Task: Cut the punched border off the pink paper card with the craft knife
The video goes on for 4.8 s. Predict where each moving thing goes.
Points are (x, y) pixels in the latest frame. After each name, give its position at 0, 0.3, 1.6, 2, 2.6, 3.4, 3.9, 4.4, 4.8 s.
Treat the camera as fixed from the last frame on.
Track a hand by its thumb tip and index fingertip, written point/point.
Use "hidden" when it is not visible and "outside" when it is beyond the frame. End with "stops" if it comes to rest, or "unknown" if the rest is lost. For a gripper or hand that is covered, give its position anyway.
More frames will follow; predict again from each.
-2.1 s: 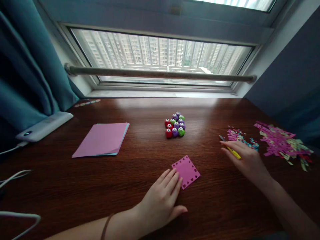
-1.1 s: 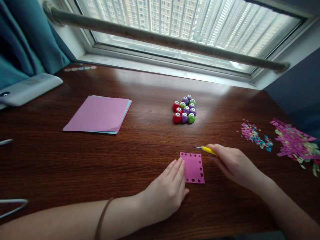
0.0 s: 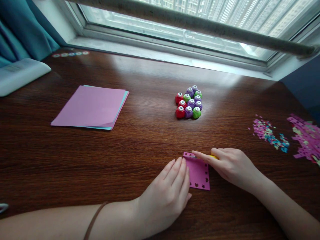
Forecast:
small pink paper card: (198, 172) (197, 172) (197, 171) (197, 171) (197, 172) (197, 172) (197, 173) (193, 166) (192, 167)
yellow craft knife: (209, 157) (210, 157) (214, 159) (217, 160) (225, 163) (232, 165) (226, 165) (225, 168) (210, 161)
left hand: (189, 191)/(190, 170) (190, 192)/(191, 168) (189, 190)/(189, 167) (190, 190)/(189, 167) (189, 189)/(190, 167) (188, 189)/(189, 167) (189, 191)/(191, 169) (193, 204)/(193, 178) (193, 202)/(193, 177)
right hand: (212, 160)/(195, 152) (211, 161)/(195, 152) (215, 165)/(200, 154) (218, 165)/(203, 154) (227, 168)/(211, 157) (236, 170)/(219, 159) (233, 171)/(218, 159) (233, 176)/(218, 161) (217, 167)/(201, 156)

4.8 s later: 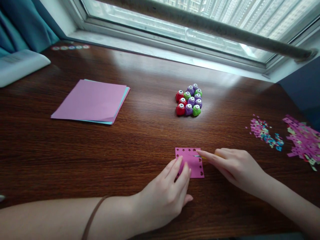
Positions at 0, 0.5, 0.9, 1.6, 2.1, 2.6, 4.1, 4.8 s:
yellow craft knife: (208, 157) (201, 152) (201, 153) (201, 153) (201, 153) (202, 152) (204, 155) (211, 158)
left hand: (191, 195)/(191, 172) (189, 193)/(191, 172) (189, 193)/(191, 172) (189, 190)/(189, 166) (191, 198)/(187, 170) (191, 195)/(188, 169) (193, 205)/(185, 172) (192, 204)/(185, 172)
right hand: (214, 162)/(199, 152) (206, 157)/(191, 147) (206, 157)/(190, 148) (206, 157)/(190, 148) (207, 156)/(190, 149) (207, 156)/(192, 147) (209, 160)/(193, 150) (216, 164)/(201, 153)

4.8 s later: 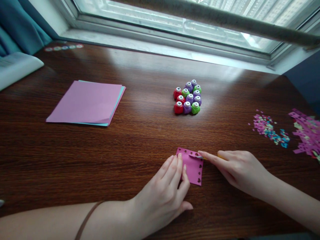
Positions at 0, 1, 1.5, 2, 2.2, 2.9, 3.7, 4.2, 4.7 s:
small pink paper card: (190, 166) (191, 166) (191, 167) (190, 166) (190, 164) (194, 171) stops
yellow craft knife: (211, 157) (221, 161) (222, 161) (221, 161) (227, 164) (213, 159) (209, 158) stops
left hand: (192, 205)/(184, 173) (192, 206)/(184, 174) (192, 204)/(186, 172) (192, 204)/(186, 171) (192, 209)/(187, 171) (194, 225)/(194, 176) (195, 221)/(190, 174) stops
right hand: (217, 164)/(201, 153) (230, 168)/(213, 156) (231, 167)/(213, 156) (229, 167)/(215, 154) (231, 171)/(221, 155) (221, 167)/(207, 151) (213, 165)/(197, 154) stops

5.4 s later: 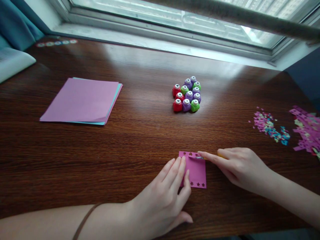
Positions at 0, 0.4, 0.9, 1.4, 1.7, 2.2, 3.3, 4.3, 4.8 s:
small pink paper card: (194, 170) (194, 170) (194, 170) (196, 172) (196, 177) (191, 176) (184, 171) (184, 176) (181, 186)
yellow craft knife: (214, 157) (220, 158) (228, 159) (239, 156) (206, 139) (199, 136) (198, 139) (197, 136) (197, 136)
pink punched border strip: hidden hidden hidden hidden (200, 166) (202, 163) (190, 158) (190, 153) (191, 152)
left hand: (194, 221)/(189, 176) (193, 219)/(189, 175) (193, 219)/(188, 175) (194, 219)/(190, 175) (194, 222)/(192, 182) (192, 221)/(190, 186) (193, 224)/(189, 194) (194, 235)/(187, 210) outside/(179, 233)
right hand: (218, 162)/(201, 152) (226, 163)/(208, 153) (235, 166)/(217, 155) (238, 162)/(227, 145) (201, 154)/(201, 131) (193, 153)/(196, 132) (192, 155)/(193, 137) (190, 149)/(194, 133) (191, 148)/(193, 133)

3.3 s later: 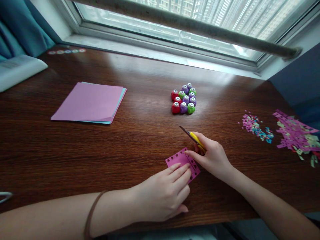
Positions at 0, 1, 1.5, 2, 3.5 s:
small pink paper card: (182, 166) (182, 170) (179, 178) (178, 170) (184, 155)
yellow craft knife: (194, 137) (192, 135) (193, 135) (195, 135) outside
pink punched border strip: (187, 153) (187, 150) (187, 149) (187, 143) (304, 136)
left hand: (189, 211)/(186, 186) (190, 219)/(184, 200) (189, 236)/(177, 219) (188, 218)/(180, 203) (185, 201)/(198, 176)
right hand: (188, 151)/(189, 135) (187, 147)/(190, 132) (187, 146)/(190, 132) (188, 145)/(189, 133) (306, 138)/(314, 141)

